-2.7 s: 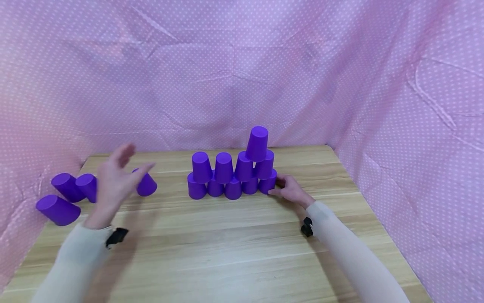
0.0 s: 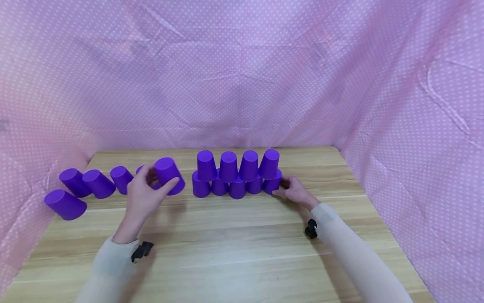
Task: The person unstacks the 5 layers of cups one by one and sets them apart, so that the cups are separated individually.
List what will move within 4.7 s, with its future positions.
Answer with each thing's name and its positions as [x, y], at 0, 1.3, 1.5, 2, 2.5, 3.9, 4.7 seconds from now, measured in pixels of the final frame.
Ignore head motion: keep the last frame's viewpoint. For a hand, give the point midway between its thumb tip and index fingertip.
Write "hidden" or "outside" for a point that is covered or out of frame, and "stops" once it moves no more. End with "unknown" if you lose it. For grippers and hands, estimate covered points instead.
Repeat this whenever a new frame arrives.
purple plastic cup: hidden [101, 202] [96, 204] [93, 203] stops
purple plastic cup: [206, 166] [206, 166] [206, 166] [206, 166] [206, 166] [206, 165] [195, 171]

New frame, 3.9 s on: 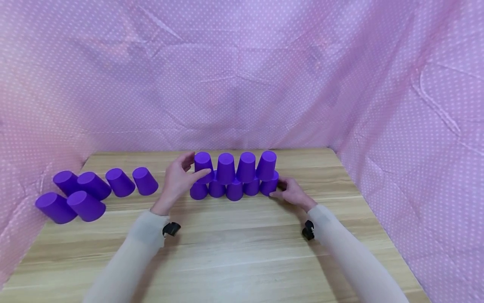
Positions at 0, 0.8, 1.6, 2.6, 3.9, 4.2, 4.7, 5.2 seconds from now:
purple plastic cup: [203, 167] [192, 173] [153, 191] [119, 203] hidden [113, 200] stops
left hand: [198, 161] [188, 170] [144, 186] [109, 201] [135, 176] [169, 171] [206, 169] [215, 169]

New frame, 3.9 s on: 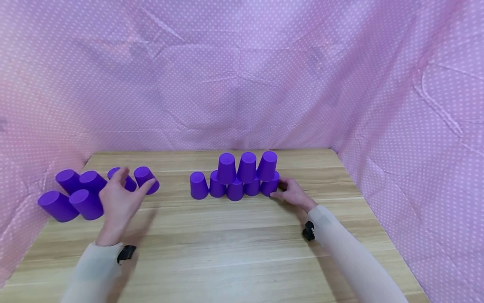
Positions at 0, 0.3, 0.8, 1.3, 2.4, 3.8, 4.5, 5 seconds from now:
purple plastic cup: [227, 168] [227, 168] [227, 168] [227, 168] [220, 166] [157, 193] [146, 198] [143, 198]
left hand: [136, 176] [170, 171] [207, 169] [215, 169] [219, 167] [153, 193] [139, 198] [135, 198]

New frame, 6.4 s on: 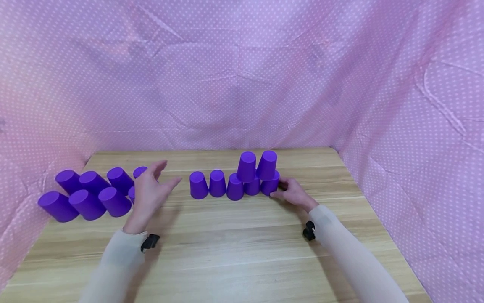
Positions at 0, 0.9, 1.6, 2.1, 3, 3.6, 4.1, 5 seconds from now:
purple plastic cup: [247, 167] [247, 167] [242, 166] [218, 173] [152, 196] [79, 208] [62, 225] [54, 228]
left hand: [169, 171] [240, 160] [244, 161] [220, 167] [143, 187] [74, 199] [52, 218] [45, 217]

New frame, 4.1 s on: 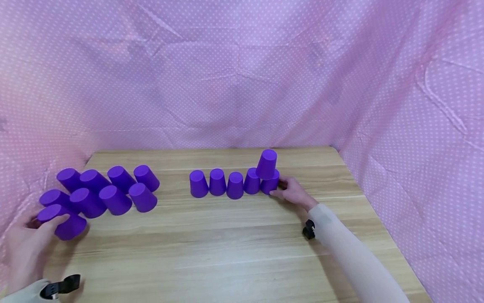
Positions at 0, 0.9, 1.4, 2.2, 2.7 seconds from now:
left hand: [54, 216] [46, 214] [71, 183] [226, 172] unknown

